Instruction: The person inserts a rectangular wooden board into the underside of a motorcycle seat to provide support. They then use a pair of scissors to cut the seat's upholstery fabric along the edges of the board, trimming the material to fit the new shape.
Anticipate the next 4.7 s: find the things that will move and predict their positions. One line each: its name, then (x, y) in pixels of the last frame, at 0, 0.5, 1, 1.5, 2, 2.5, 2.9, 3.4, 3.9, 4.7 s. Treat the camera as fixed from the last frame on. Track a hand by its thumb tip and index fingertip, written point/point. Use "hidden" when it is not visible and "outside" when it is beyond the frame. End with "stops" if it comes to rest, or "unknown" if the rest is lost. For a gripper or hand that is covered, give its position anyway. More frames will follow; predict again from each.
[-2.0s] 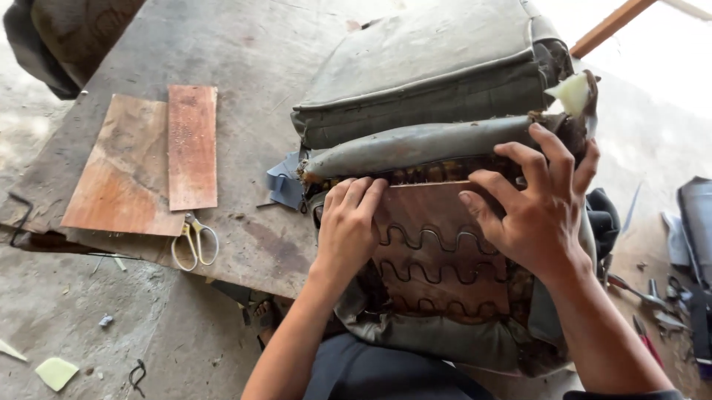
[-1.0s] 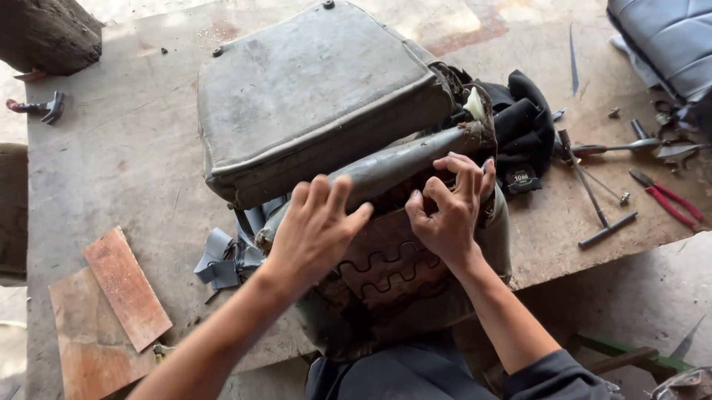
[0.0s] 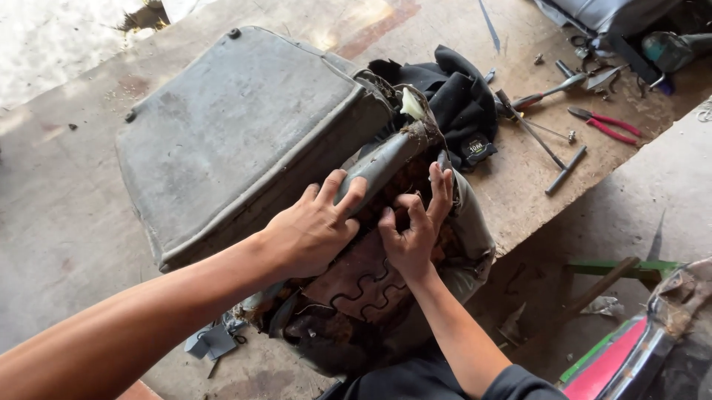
rectangular wooden board: (365, 278) (367, 271) (384, 268) (384, 260) (384, 262) (384, 263) (390, 259) (394, 256) (399, 250) (401, 248)
worn gray upholstered seat: (311, 200) (320, 214) (320, 214) (320, 214) (320, 214) (320, 214) (320, 214) (315, 231) (314, 226) (321, 239)
left hand: (341, 241)/(329, 230) (326, 277)/(320, 253) (345, 261)/(326, 256) (348, 250)/(343, 252) (348, 256)/(352, 263) (347, 262)/(354, 273) (345, 269)/(348, 271) (349, 257)/(351, 271) (346, 254)/(353, 271) (352, 251)/(355, 268)
right hand: (386, 208)/(396, 207) (384, 204)/(389, 202) (366, 244)/(363, 228) (363, 232)/(382, 235) (370, 235)/(390, 244) (356, 238)/(368, 230) (377, 210)/(370, 209) (373, 232)/(365, 208) (388, 236)/(369, 207) (356, 189)/(380, 191)

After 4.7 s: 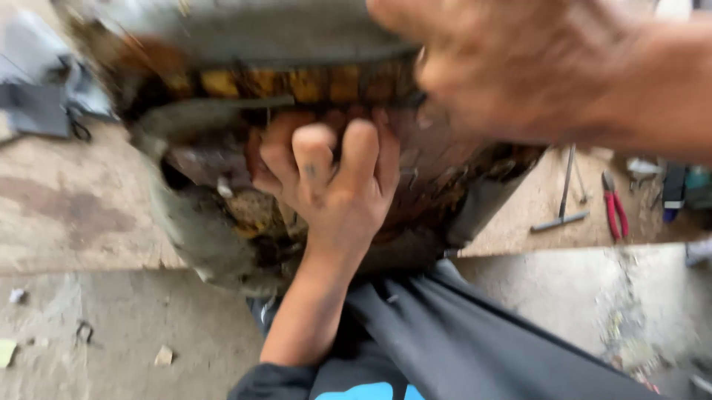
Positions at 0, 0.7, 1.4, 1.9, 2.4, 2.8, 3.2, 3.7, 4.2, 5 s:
rectangular wooden board: (414, 172) (412, 186) (379, 173) stops
yellow-handled scissors: outside outside outside outside outside outside (179, 343) (219, 66) outside outside
worn gray upholstered seat: (345, 50) (376, 33) (408, 15) (373, 14) (375, 19) (374, 10) (378, 11) (386, 21) outside outside
left hand: (378, 113)/(361, 144) (359, 108)/(356, 120) (188, 265)/(162, 245) outside outside (9, 321)/outside outside unknown

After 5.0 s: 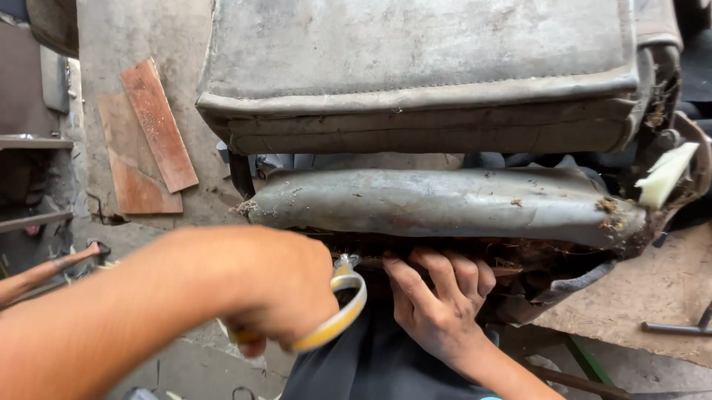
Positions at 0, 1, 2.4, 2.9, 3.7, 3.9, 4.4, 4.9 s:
yellow-handled scissors: (343, 272) (339, 304) (363, 301) (277, 347) (295, 273) (327, 297) (327, 294) (348, 280)
worn gray upholstered seat: (434, 194) (435, 189) (403, 188) (396, 194) (425, 183) (421, 184) (416, 182) (410, 177)
left hand: (289, 315)/(277, 343) (334, 340)/(331, 332) (371, 292)/(363, 284) (307, 341)/(289, 330) (267, 292)/(258, 282) (294, 322)/(287, 345) (326, 324)/(321, 326) (365, 298)/(349, 296)
right hand: (398, 263)/(388, 259) (395, 260)/(390, 257) (432, 212)/(397, 146) (403, 254)/(393, 146) (407, 246)/(387, 145) (402, 250)/(389, 150) (404, 240)/(403, 148) (406, 227)/(403, 150)

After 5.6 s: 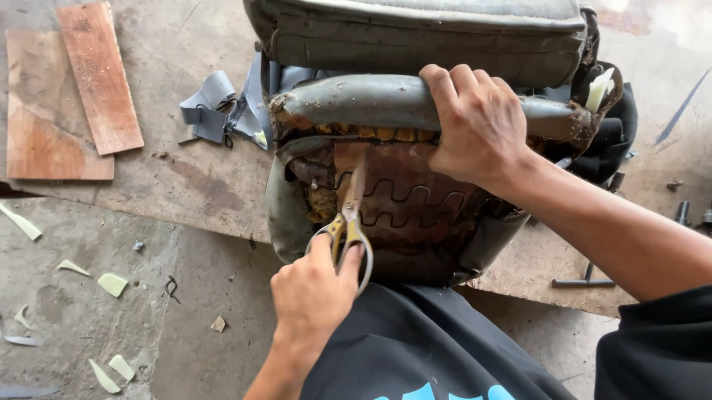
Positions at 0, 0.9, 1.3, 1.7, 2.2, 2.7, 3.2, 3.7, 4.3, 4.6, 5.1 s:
yellow-handled scissors: (350, 213) (346, 183) (352, 210) (394, 210) (444, 176) (445, 161) (386, 191) (389, 187) (400, 178) (404, 173) (391, 184)
left hand: (360, 253)/(331, 250) (360, 213)/(335, 227) (356, 259)/(332, 251) (356, 255)/(345, 255) (403, 209)/(387, 244) (416, 178)/(391, 194) (372, 217)/(346, 212) (374, 198)/(363, 190) (373, 194)/(371, 186) (387, 183)/(376, 186) (359, 213)/(342, 197)
right hand: (438, 142)/(432, 78) (422, 142)/(430, 82) (430, 151)/(429, 100) (421, 138)/(426, 96) (415, 127)/(413, 99) (411, 129)/(410, 109) (402, 134)/(411, 113) (422, 129)/(417, 107) (503, 145)/(493, 75) (501, 136)/(498, 90) (513, 143)/(497, 83)

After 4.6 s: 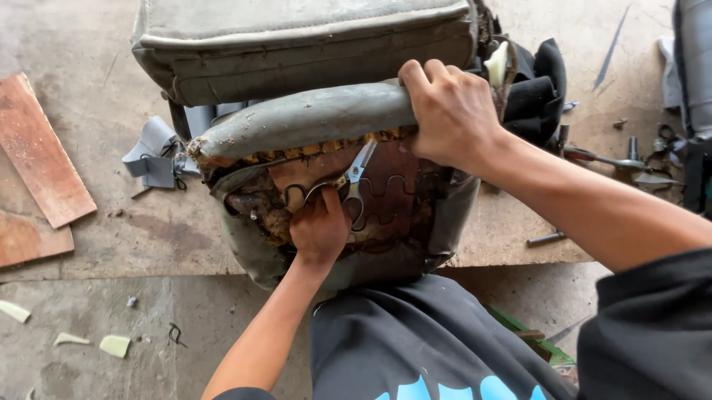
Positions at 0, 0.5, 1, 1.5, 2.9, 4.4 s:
yellow-handled scissors: (352, 180) (335, 197) (369, 174) (399, 189) (379, 196) (339, 161)
worn gray upholstered seat: (332, 117) (337, 117) (348, 110) (340, 116) (342, 115) (358, 119)
left hand: (338, 194)/(328, 199) (310, 233)/(292, 220) (332, 200)/(314, 211) (371, 211)/(356, 214) (365, 239)/(353, 227) (323, 199)/(296, 206)
right hand: (429, 127)/(413, 85) (440, 132)/(410, 79) (427, 134)/(405, 76) (400, 154)/(400, 80) (434, 129)/(418, 83) (420, 155)/(402, 83)

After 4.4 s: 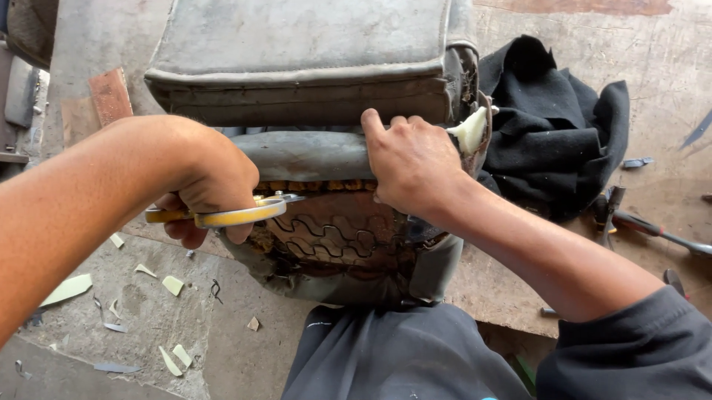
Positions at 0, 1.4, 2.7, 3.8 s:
yellow-handled scissors: (261, 203) (319, 226) (333, 217) (241, 229)
worn gray upholstered seat: (323, 156) (319, 149) (307, 146) (308, 150)
left hand: (228, 239)/(208, 239) (306, 262)/(298, 255) (340, 246)/(311, 237) (214, 264)/(206, 272)
right hand: (381, 200)/(376, 125) (383, 187)/(383, 124) (352, 171)/(344, 125) (349, 177)/(348, 131)

